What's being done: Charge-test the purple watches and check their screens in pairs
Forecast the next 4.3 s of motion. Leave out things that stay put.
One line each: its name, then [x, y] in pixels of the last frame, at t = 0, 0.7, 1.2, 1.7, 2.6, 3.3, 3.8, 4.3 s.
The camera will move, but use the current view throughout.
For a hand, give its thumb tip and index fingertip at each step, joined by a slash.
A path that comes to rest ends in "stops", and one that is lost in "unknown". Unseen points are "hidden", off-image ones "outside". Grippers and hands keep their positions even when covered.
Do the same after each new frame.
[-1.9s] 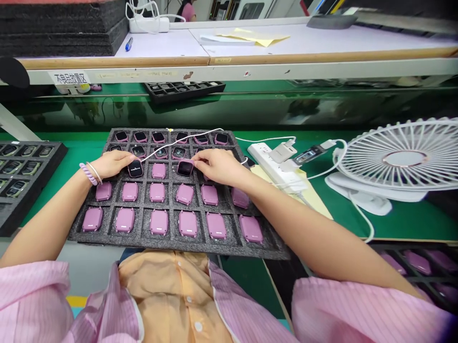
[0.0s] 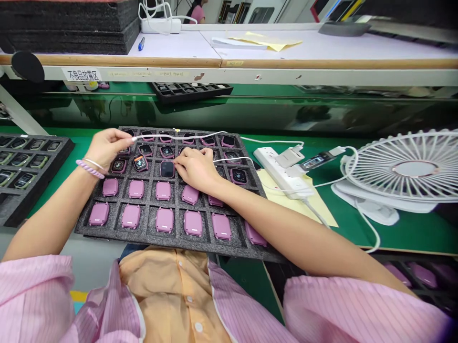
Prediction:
white charging cable: [208, 135] [203, 152] hidden hidden [238, 174] [239, 175] [239, 176] hidden
white charging cable with USB meter: [322, 184] [317, 186] [315, 183] [295, 191] [337, 181] [339, 181] [338, 180] [328, 183]
left hand: [138, 142]/[128, 143] [114, 192]/[116, 176] unknown
right hand: [177, 163]/[173, 167] [178, 165]/[172, 169] [178, 160]/[175, 169] [271, 189]/[266, 193] [263, 193]/[254, 194] [261, 193]/[253, 195] [239, 194]/[231, 199] [230, 189]/[225, 195]

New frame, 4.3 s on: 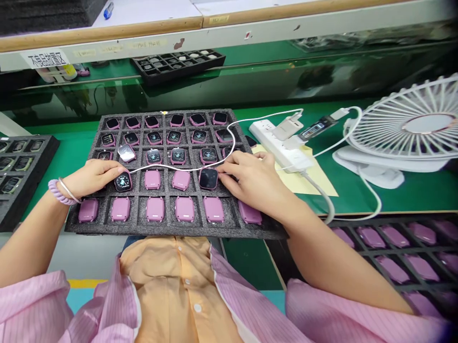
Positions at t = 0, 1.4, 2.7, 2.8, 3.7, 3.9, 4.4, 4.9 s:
white charging cable: hidden [244, 146] [205, 157] [201, 158] [202, 156] [202, 155] [206, 157] [209, 153]
white charging cable with USB meter: [322, 152] [331, 151] [319, 159] [319, 160] [316, 161] [316, 162] [307, 167] [303, 168]
purple smartwatch: [152, 178] [151, 180] [145, 167] stops
right hand: [220, 171]/[217, 177] [198, 173]/[196, 179] [189, 173]/[186, 177] stops

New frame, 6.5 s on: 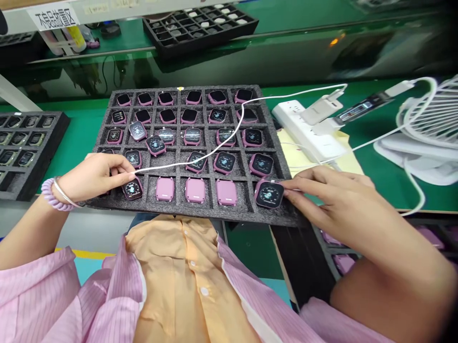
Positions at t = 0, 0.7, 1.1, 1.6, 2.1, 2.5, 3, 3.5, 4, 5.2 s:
white charging cable: hidden [256, 146] [268, 149] [269, 153] [280, 152] [280, 151] [278, 150] [278, 148] [279, 148] [240, 145]
white charging cable with USB meter: [369, 142] [376, 138] [377, 138] [371, 146] [367, 145] [367, 146] [363, 151] [362, 150] [366, 150] [352, 182]
purple smartwatch: [155, 145] [164, 161] stops
purple smartwatch: [165, 189] [165, 189] [167, 185] [167, 177] [164, 189] stops
right hand: [290, 188]/[278, 190] [288, 184]/[271, 186] [305, 173]/[294, 183] [258, 193]/[241, 200] [250, 182]/[236, 187] [245, 178]/[233, 185] [243, 180]/[230, 184] [243, 180]/[228, 183] [241, 181]/[228, 184] [206, 178]/[201, 185]

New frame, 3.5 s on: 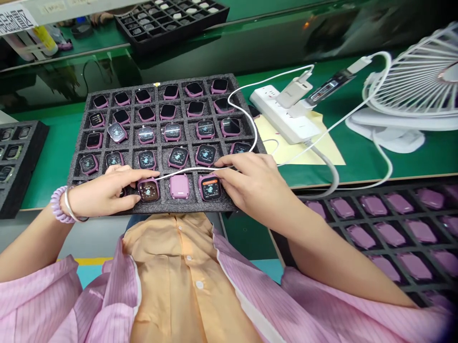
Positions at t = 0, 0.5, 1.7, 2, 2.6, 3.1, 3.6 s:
white charging cable: [255, 136] [257, 137] [222, 136] stops
white charging cable with USB meter: [329, 131] [332, 130] [322, 162] [323, 161] [323, 161] [322, 160] [328, 158]
left hand: [138, 194]/[158, 174] [153, 175]/[155, 183] [122, 127]/[120, 128] [126, 128]/[121, 128] [130, 131]/[125, 132] [126, 128]/[122, 131] [121, 131]/[120, 131]
right hand: [224, 172]/[211, 176] [223, 173]/[212, 178] [188, 174]/[185, 182] [189, 174]/[185, 182] [188, 175]/[186, 183] stops

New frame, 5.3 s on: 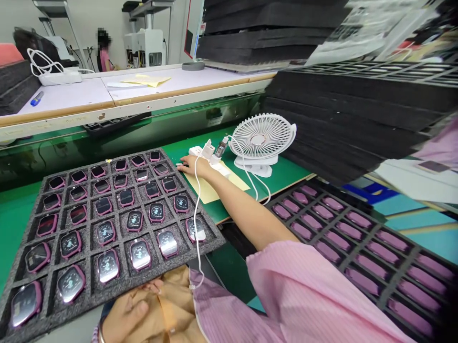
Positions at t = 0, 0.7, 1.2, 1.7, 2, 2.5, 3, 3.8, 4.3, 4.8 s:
black foam watch tray: [111, 219] [112, 221] [111, 220] [112, 220] [112, 221] [111, 220] [118, 215] [112, 215] [95, 227] [88, 230]
white charging cable with USB meter: [247, 171] [252, 177] [255, 182] [258, 183] [253, 178] [248, 182] stops
left hand: [145, 307]/[159, 289] [147, 297]/[162, 294] [147, 299]/[161, 293] [147, 297]/[160, 291] [145, 297]/[158, 291] [128, 291]/[155, 281] [127, 266]/[148, 260] [24, 241]/[57, 237] outside outside/[3, 237]
right hand: [177, 167]/[179, 161] [200, 185]/[193, 176] [206, 174]/[202, 176] [215, 178]/[210, 181] [209, 184]/[207, 187] [202, 201]/[188, 192] [196, 202]/[191, 202] unknown

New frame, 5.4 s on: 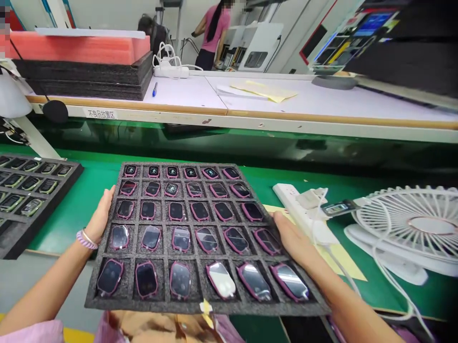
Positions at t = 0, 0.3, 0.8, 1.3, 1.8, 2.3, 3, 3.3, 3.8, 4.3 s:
purple smartwatch: [154, 171] [154, 171] [153, 169] [197, 183] [199, 187] [202, 188] stops
purple smartwatch: [130, 171] [131, 171] [139, 159] [182, 177] [178, 183] stops
left hand: [112, 185]/[123, 184] [134, 171]/[124, 169] [144, 161]/[143, 161] [189, 183]/[187, 169] [185, 187]/[183, 173] [187, 188]/[184, 172] stops
right hand: [274, 209]/[256, 218] [215, 173]/[212, 177] [152, 173]/[155, 169] [195, 180]/[192, 177] [208, 192]/[186, 177] [210, 193]/[189, 176] [211, 195]/[189, 176] stops

